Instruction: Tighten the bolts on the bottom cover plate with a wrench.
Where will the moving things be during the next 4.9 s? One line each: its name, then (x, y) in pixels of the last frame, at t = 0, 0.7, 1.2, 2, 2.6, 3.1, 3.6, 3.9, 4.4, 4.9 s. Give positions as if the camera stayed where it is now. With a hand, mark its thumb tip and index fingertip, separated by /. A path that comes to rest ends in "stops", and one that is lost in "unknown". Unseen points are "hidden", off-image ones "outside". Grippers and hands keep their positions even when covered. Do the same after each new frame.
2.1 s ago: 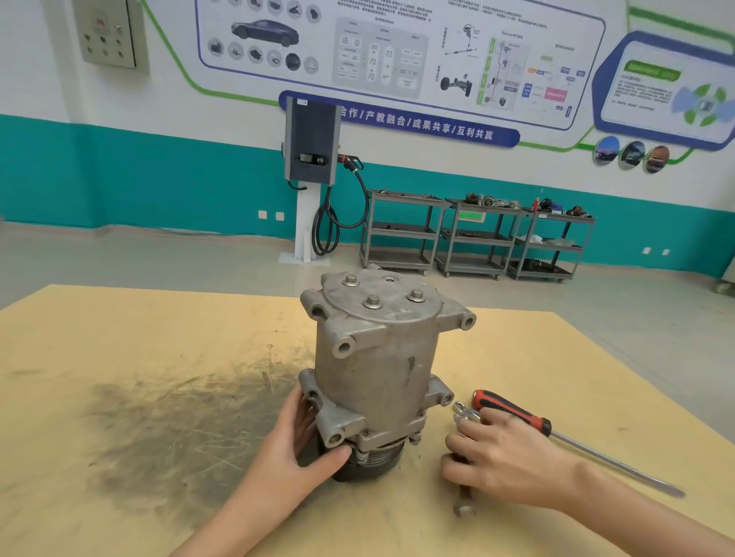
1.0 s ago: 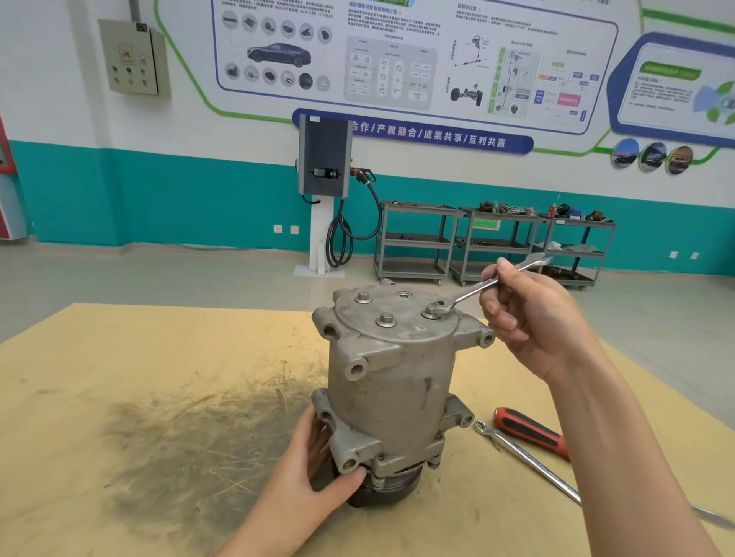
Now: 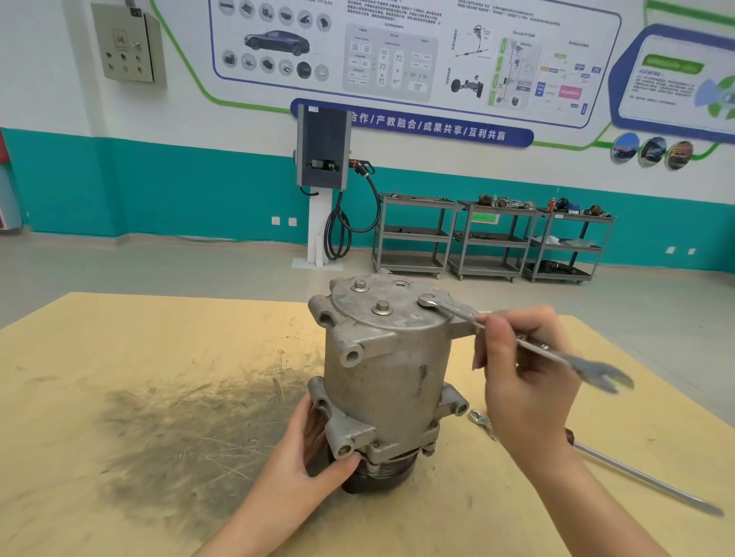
silver open-end wrench: (519, 341) (527, 280) (501, 281) (489, 286) (470, 340) (529, 276) (513, 283) (497, 287) (478, 292) (487, 291)
left hand: (360, 450)/(321, 384) (362, 452)/(324, 381) (359, 456)/(322, 385) (353, 459)/(325, 385) (360, 450)/(325, 382) (358, 457)/(324, 387) (359, 471)/(321, 383) (359, 460)/(320, 380) stops
right hand: (500, 308)/(485, 321) (482, 259)/(465, 281) (514, 252)/(487, 271) (498, 260)/(481, 278) (439, 300)/(442, 322) (476, 254)/(473, 281) (523, 254)/(495, 276) (507, 259)/(484, 280) (484, 270)/(475, 281) (495, 265)/(484, 280)

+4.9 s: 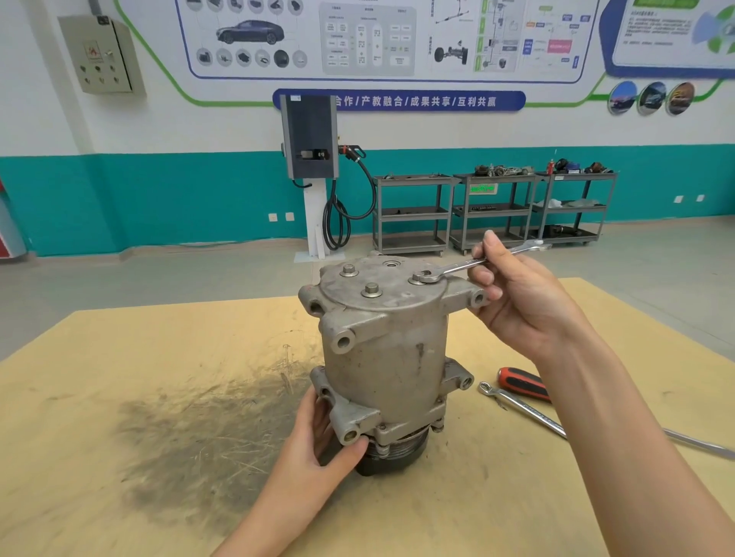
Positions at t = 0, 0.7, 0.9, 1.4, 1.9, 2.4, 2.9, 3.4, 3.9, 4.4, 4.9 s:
silver open-end wrench: (480, 261) (475, 264) (468, 267) (452, 261) (466, 263) (470, 248) (450, 240) (463, 244) (530, 330) (506, 463) (503, 489)
left hand: (368, 443)/(331, 372) (365, 445)/(333, 376) (364, 446)/(334, 375) (365, 449)/(328, 377) (369, 439)/(326, 372) (364, 444)/(327, 376) (372, 451)/(331, 375) (357, 430)/(300, 365) (315, 421)/(290, 366) (407, 476)/(323, 368) (430, 443)/(333, 368)
right hand: (486, 233)/(476, 250) (479, 236)/(466, 255) (475, 240)/(463, 257) (450, 239)/(443, 255) (471, 242)/(459, 259) (479, 225)/(469, 241) (445, 225)/(429, 246) (457, 227)/(445, 251) (500, 320)/(500, 335) (511, 462)/(463, 430) (451, 375)/(429, 367)

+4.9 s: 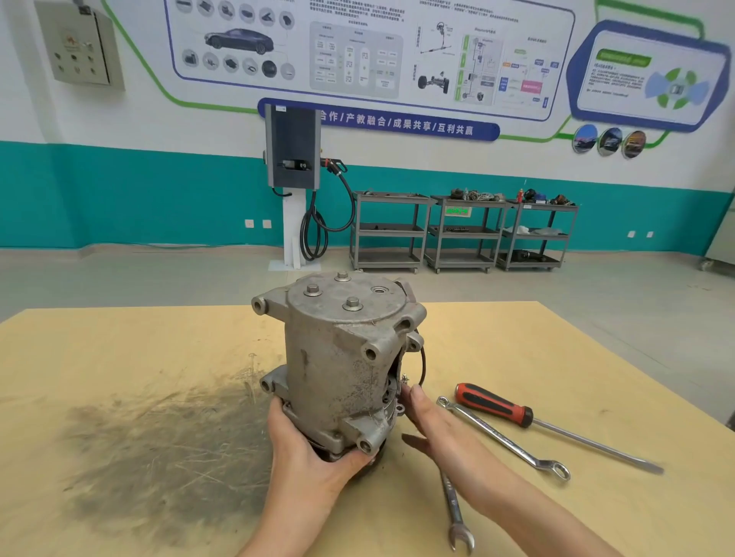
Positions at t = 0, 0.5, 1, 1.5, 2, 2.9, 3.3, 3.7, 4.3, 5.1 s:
left hand: (385, 453)/(296, 378) (352, 448)/(308, 371) (349, 480)/(286, 372) (352, 468)/(293, 374) (350, 465)/(289, 375) (351, 471)/(290, 371) (351, 466)/(286, 374) (353, 470)/(293, 373) (350, 466)/(288, 374) (354, 470)/(291, 373)
right hand: (407, 388)/(390, 380) (407, 392)/(384, 381) (445, 403)/(426, 406) (405, 437)/(403, 434) (389, 433)/(394, 430) (387, 442)/(397, 427) (390, 436)/(393, 431) (387, 437)/(390, 427) stops

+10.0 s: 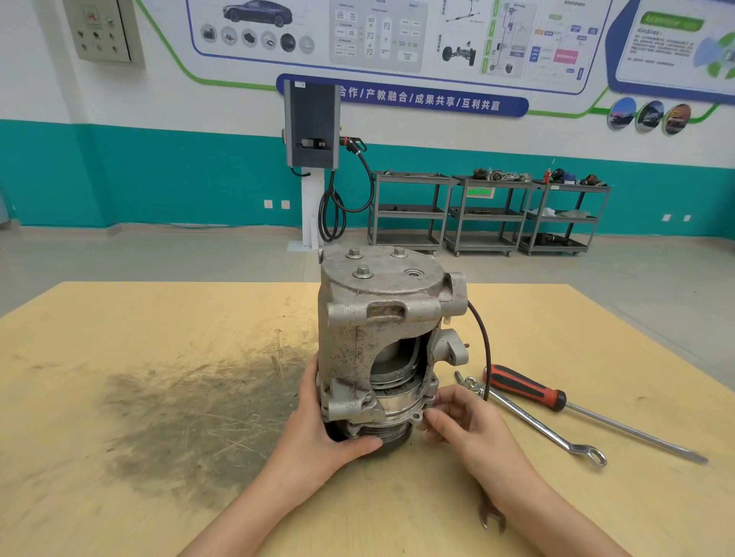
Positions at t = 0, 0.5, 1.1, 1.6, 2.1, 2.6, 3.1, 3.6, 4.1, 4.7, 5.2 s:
steel hex bolt: (458, 378) (458, 378) (458, 378) (458, 378) (458, 378) (458, 378) (472, 317) (488, 247) (421, 255) (415, 257) (413, 265)
right hand: (424, 414)/(421, 408) (424, 414)/(421, 412) (424, 413)/(424, 411) (418, 415)/(428, 411) (424, 411)/(429, 414) (504, 416)/(514, 428) (449, 377)/(461, 366) (502, 245)/(491, 237) (421, 233)/(410, 229) (409, 237)/(397, 234) (418, 255)/(391, 253)

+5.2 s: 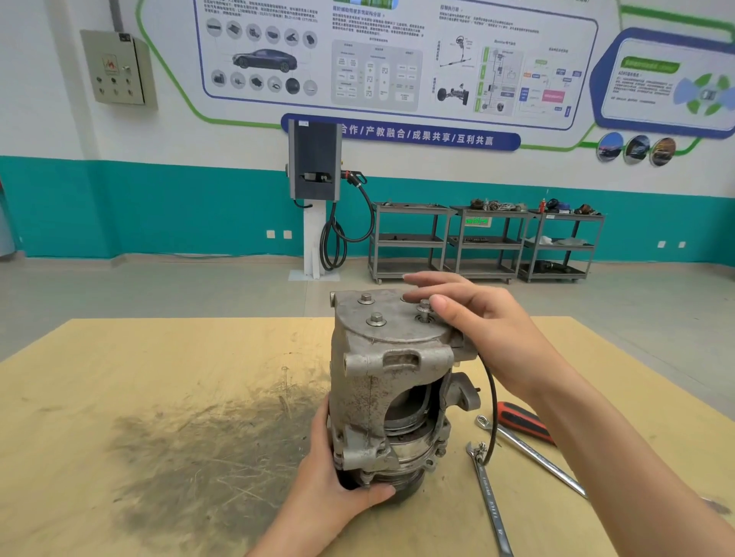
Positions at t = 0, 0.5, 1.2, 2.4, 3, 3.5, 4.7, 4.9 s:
right hand: (428, 301)/(402, 301) (427, 302)/(407, 307) (417, 305)/(411, 299) (409, 308)/(422, 313) (423, 306)/(406, 304) (428, 310)/(412, 310) (425, 310)/(410, 308) (410, 309)/(421, 309)

